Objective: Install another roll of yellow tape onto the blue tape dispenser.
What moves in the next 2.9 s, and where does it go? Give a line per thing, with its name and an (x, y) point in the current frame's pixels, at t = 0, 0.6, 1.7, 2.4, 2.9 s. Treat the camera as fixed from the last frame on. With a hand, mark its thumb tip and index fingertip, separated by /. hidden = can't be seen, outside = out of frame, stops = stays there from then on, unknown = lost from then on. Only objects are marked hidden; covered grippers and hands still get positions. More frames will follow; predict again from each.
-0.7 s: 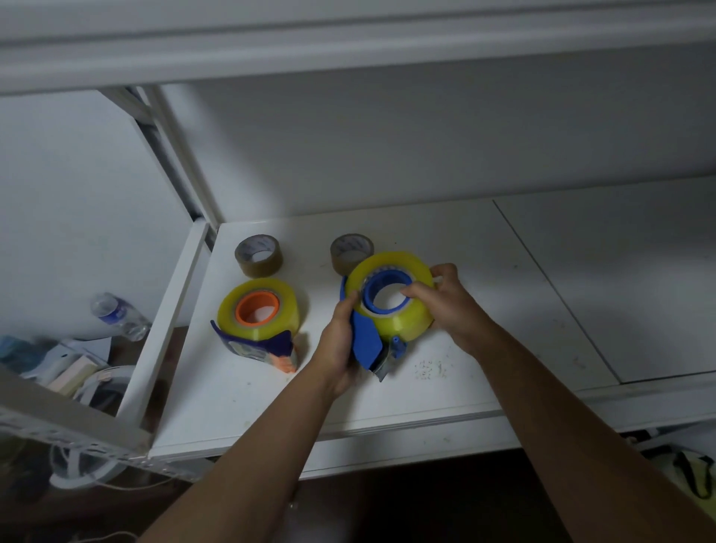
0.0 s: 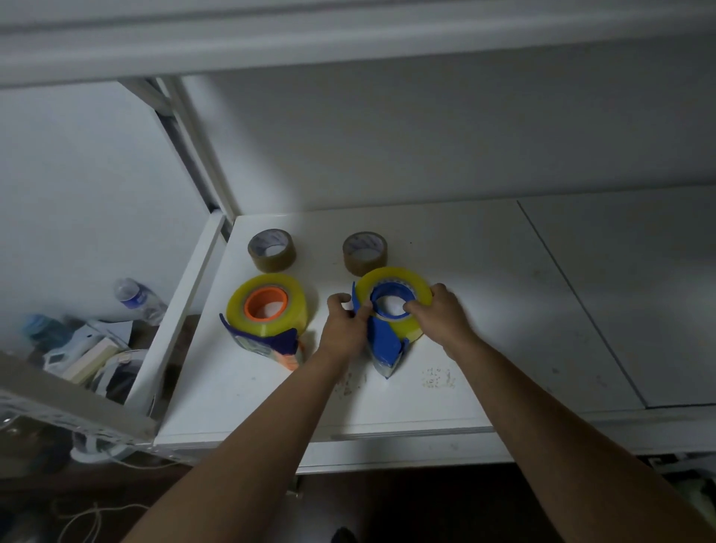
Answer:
blue tape dispenser with yellow tape roll: (389, 311) (386, 310) (384, 311) (410, 322) (411, 328)
orange and navy tape dispenser with yellow tape roll: (266, 315) (253, 311) (290, 322) (310, 329) (312, 331)
left hand: (370, 299)/(355, 298) (293, 306)/(289, 297) (269, 336)/(290, 313) (278, 357)/(296, 335) (300, 332)/(310, 306)
right hand: (404, 303)/(422, 299) (419, 304)/(414, 294) (404, 332)/(396, 312) (414, 348)/(420, 336) (425, 361)/(428, 315)

